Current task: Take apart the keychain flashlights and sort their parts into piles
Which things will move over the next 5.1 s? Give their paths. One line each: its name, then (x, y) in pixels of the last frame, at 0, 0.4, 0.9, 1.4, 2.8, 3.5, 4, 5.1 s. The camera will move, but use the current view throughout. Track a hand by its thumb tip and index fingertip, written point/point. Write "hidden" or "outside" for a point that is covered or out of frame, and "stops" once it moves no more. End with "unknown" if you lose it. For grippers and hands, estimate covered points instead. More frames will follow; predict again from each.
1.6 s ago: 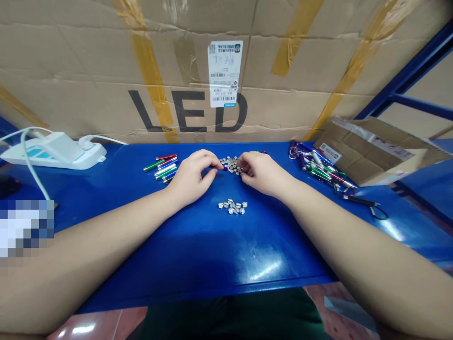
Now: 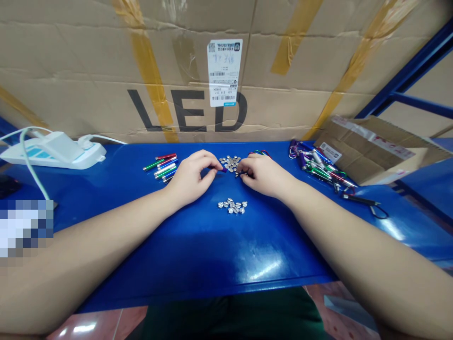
purple flashlight barrel: (217, 169) (216, 168) (212, 165) (213, 166) (193, 156) (180, 175) (178, 172) (172, 177)
purple keychain flashlight: hidden hidden hidden hidden hidden hidden (313, 156) (221, 179)
left hand: (214, 169)/(221, 171) (214, 168)/(220, 171) (211, 164)/(217, 166) (212, 166)/(216, 168) (200, 157)/(197, 149) (180, 183)/(180, 177) (181, 178)/(178, 169) (236, 182)/(235, 178)
right hand: (245, 174)/(238, 174) (234, 181)/(228, 178) (226, 181)/(224, 184) (250, 173)/(248, 177) (251, 161)/(250, 162) (261, 172)/(260, 171) (315, 153)/(317, 158) (232, 183)/(238, 173)

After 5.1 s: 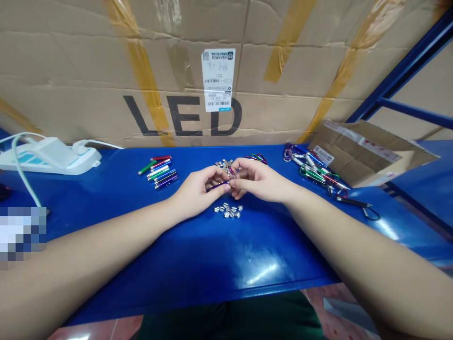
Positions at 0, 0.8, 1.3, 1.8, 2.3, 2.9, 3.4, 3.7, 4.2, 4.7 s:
left hand: (231, 187)/(229, 182) (222, 179)/(226, 174) (224, 183)/(227, 173) (221, 178)/(229, 175) (226, 188)/(226, 181) (227, 185)/(224, 183) (227, 185)/(227, 184) (222, 177)/(226, 177) (222, 174)/(222, 175) (223, 178)/(222, 177)
right hand: (227, 187)/(233, 177) (231, 182)/(232, 175) (224, 184)/(235, 180) (234, 174)/(235, 170) (228, 174)/(231, 168) (233, 181)/(235, 175) (230, 179)/(235, 181) stops

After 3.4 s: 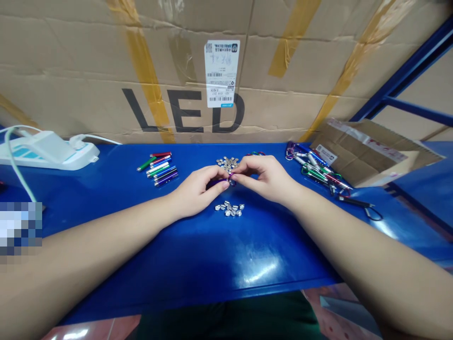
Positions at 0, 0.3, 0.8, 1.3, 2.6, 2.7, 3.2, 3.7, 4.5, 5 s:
purple carabiner clip: (232, 178) (232, 176) (232, 172) (232, 171) (230, 172) (235, 167) (255, 184) (277, 162) hidden hidden
left hand: (229, 183)/(229, 181) (224, 175)/(228, 174) (224, 171)/(224, 172) (225, 175)/(223, 175) (233, 181)/(223, 177) (231, 183)/(226, 177) (224, 179)/(222, 172) (222, 180)/(223, 172) (226, 180)/(225, 172) (226, 180)/(228, 176)
right hand: (232, 176)/(237, 179) (231, 176)/(232, 174) (232, 178)/(229, 170) (233, 175)/(229, 172) (227, 176)/(226, 171) (233, 166)/(235, 168) (255, 186)/(261, 188) (278, 167)/(279, 167) (253, 160)/(256, 161) (228, 177)/(239, 187)

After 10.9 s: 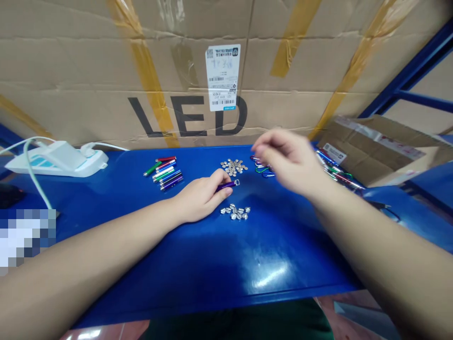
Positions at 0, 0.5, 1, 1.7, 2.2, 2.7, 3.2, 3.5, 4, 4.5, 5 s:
purple keychain flashlight: (224, 186) (225, 187) (226, 189) (224, 184) (223, 182) (223, 183) (218, 175) (220, 173) (222, 177) (228, 178) (228, 178)
silver end cap with ring: (236, 182) (238, 188) (238, 188) (236, 183) (234, 180) (234, 182) (238, 197) (236, 204) stops
left hand: (230, 189)/(227, 186) (230, 190)/(230, 188) (231, 192)/(230, 194) (231, 188)/(228, 192) (231, 182)/(225, 193) (232, 183)/(224, 194) (223, 172)/(224, 183) (223, 174)/(225, 179) (227, 181)/(230, 168) (229, 181)/(233, 175) (229, 176)/(233, 173)
right hand: (244, 155)/(244, 159) (237, 187)/(240, 195) (236, 193)/(240, 199) (232, 184)/(240, 190) (237, 183)/(238, 187) (239, 184)/(237, 189) (244, 198)/(239, 201) (240, 206)/(234, 206) (240, 156)/(229, 171) (233, 163)/(222, 171) (232, 165)/(224, 170)

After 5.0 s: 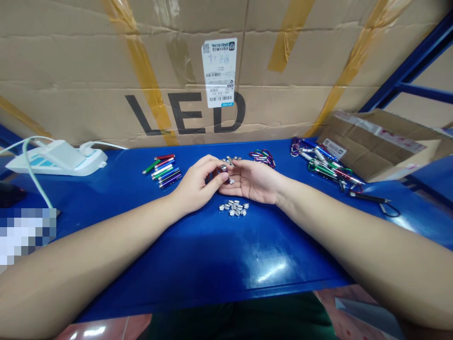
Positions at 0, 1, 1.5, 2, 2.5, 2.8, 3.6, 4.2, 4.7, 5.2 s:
purple keychain flashlight: (226, 174) (214, 165) (214, 166) (213, 166) (214, 168) (214, 168) (214, 168) (203, 159) (182, 173) hidden
small stack of button batteries: (231, 181) (235, 165) (231, 166) (236, 167) stops
left hand: (227, 172)/(231, 169) (217, 162)/(219, 161) (216, 163)/(218, 163) (216, 163)/(218, 163) (218, 164)/(218, 164) (218, 164)/(218, 163) (217, 164)/(218, 164) (205, 152)/(211, 153) (182, 182)/(182, 175) (182, 179)/(183, 173)
right hand: (231, 162)/(222, 167) (244, 165)/(233, 164) (243, 167)/(235, 170) (250, 170)/(240, 165) (255, 175)/(245, 177) (252, 170)/(242, 173) (242, 173)/(243, 177) (240, 171)/(238, 173) (269, 158)/(268, 158) (320, 163)/(321, 166)

